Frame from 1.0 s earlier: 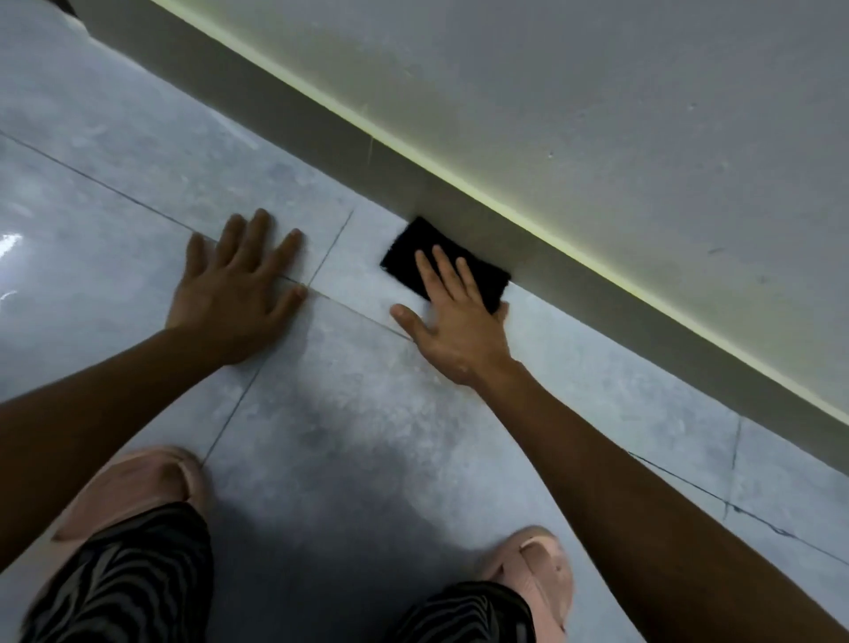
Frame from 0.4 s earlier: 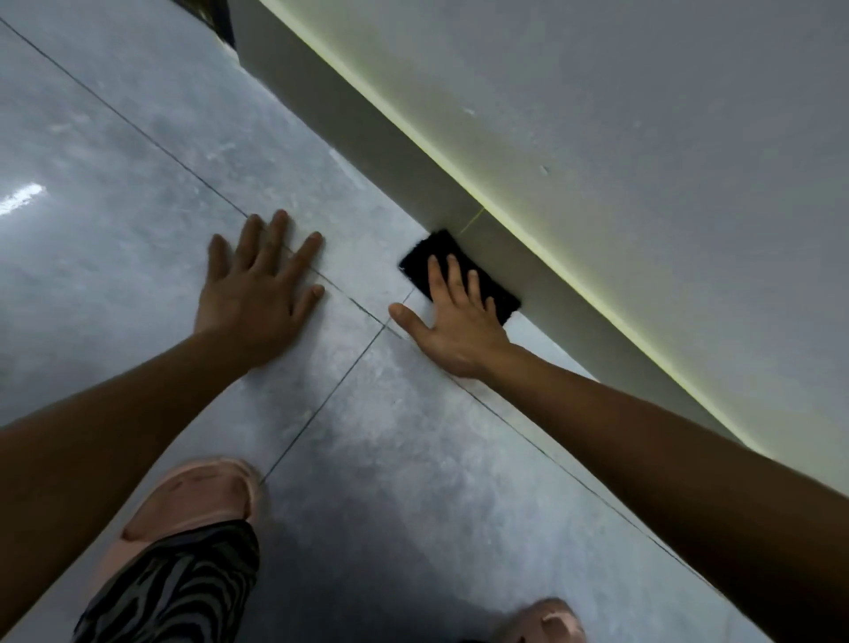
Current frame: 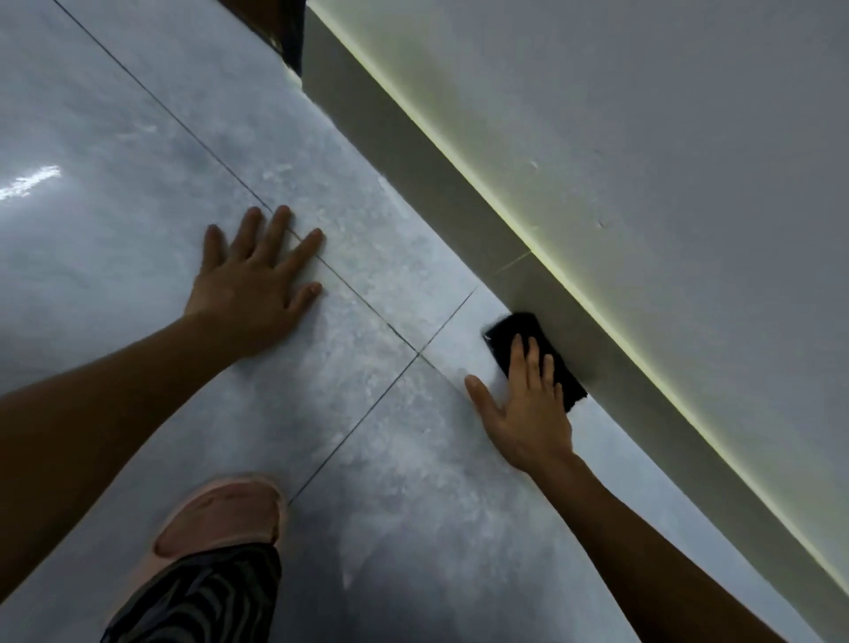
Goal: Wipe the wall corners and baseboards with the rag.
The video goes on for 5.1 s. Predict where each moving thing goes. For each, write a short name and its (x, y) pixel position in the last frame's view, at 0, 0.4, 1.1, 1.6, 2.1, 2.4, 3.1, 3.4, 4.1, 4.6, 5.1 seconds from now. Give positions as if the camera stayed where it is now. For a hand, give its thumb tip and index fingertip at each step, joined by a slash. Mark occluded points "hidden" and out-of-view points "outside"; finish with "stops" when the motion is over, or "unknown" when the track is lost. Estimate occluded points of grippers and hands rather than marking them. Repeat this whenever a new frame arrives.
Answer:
black rag: (533, 361) (426, 243) (368, 181) (399, 211) (306, 138) (302, 170) (318, 180) (314, 132) (385, 216) (453, 335) (296, 162)
left hand: (318, 281)/(314, 223) (311, 269)/(305, 212) (293, 259)/(280, 194) (287, 253)/(227, 162) (269, 250)/(190, 152) (269, 256)/(187, 157) (275, 259)/(194, 159) (281, 263)/(240, 183) (313, 302)/(277, 228) (320, 306)/(236, 211) (323, 312)/(252, 215)
right hand: (470, 379)/(519, 336) (353, 250)/(403, 215) (309, 180)/(348, 152) (355, 222)/(383, 184) (271, 157)/(275, 114) (276, 193)/(270, 148) (289, 206)/(285, 156) (263, 145)/(287, 102) (345, 229)/(360, 189) (425, 371)/(419, 318) (260, 194)/(257, 139)

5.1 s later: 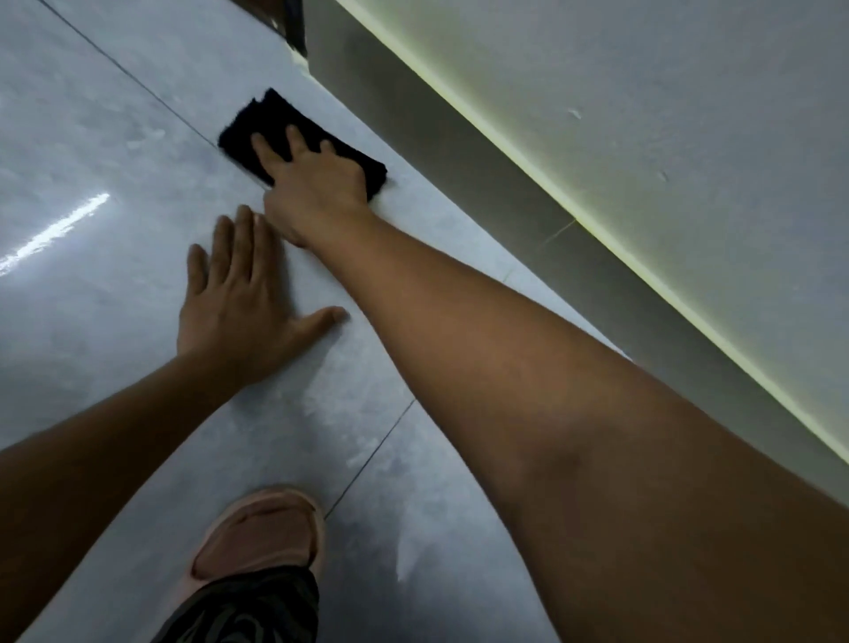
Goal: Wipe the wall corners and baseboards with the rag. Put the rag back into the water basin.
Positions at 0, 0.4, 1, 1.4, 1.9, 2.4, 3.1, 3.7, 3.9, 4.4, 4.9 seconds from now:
black rag: (302, 150) (587, 398) (588, 349) (724, 482) (725, 507) outside (769, 552) hidden hidden hidden hidden
left hand: (343, 310)/(261, 212) (453, 358)/(404, 268) (483, 387)/(462, 305) (520, 410)/(502, 330) (608, 473)/(607, 398) (609, 483)/(606, 406) (662, 469)/(641, 407) unknown
right hand: (268, 189)/(260, 131) (579, 442)/(552, 376) (559, 384)/(567, 325) (670, 481)/(703, 439) (681, 534)/(704, 481) (822, 607)/outside (800, 558)/(782, 511) unknown

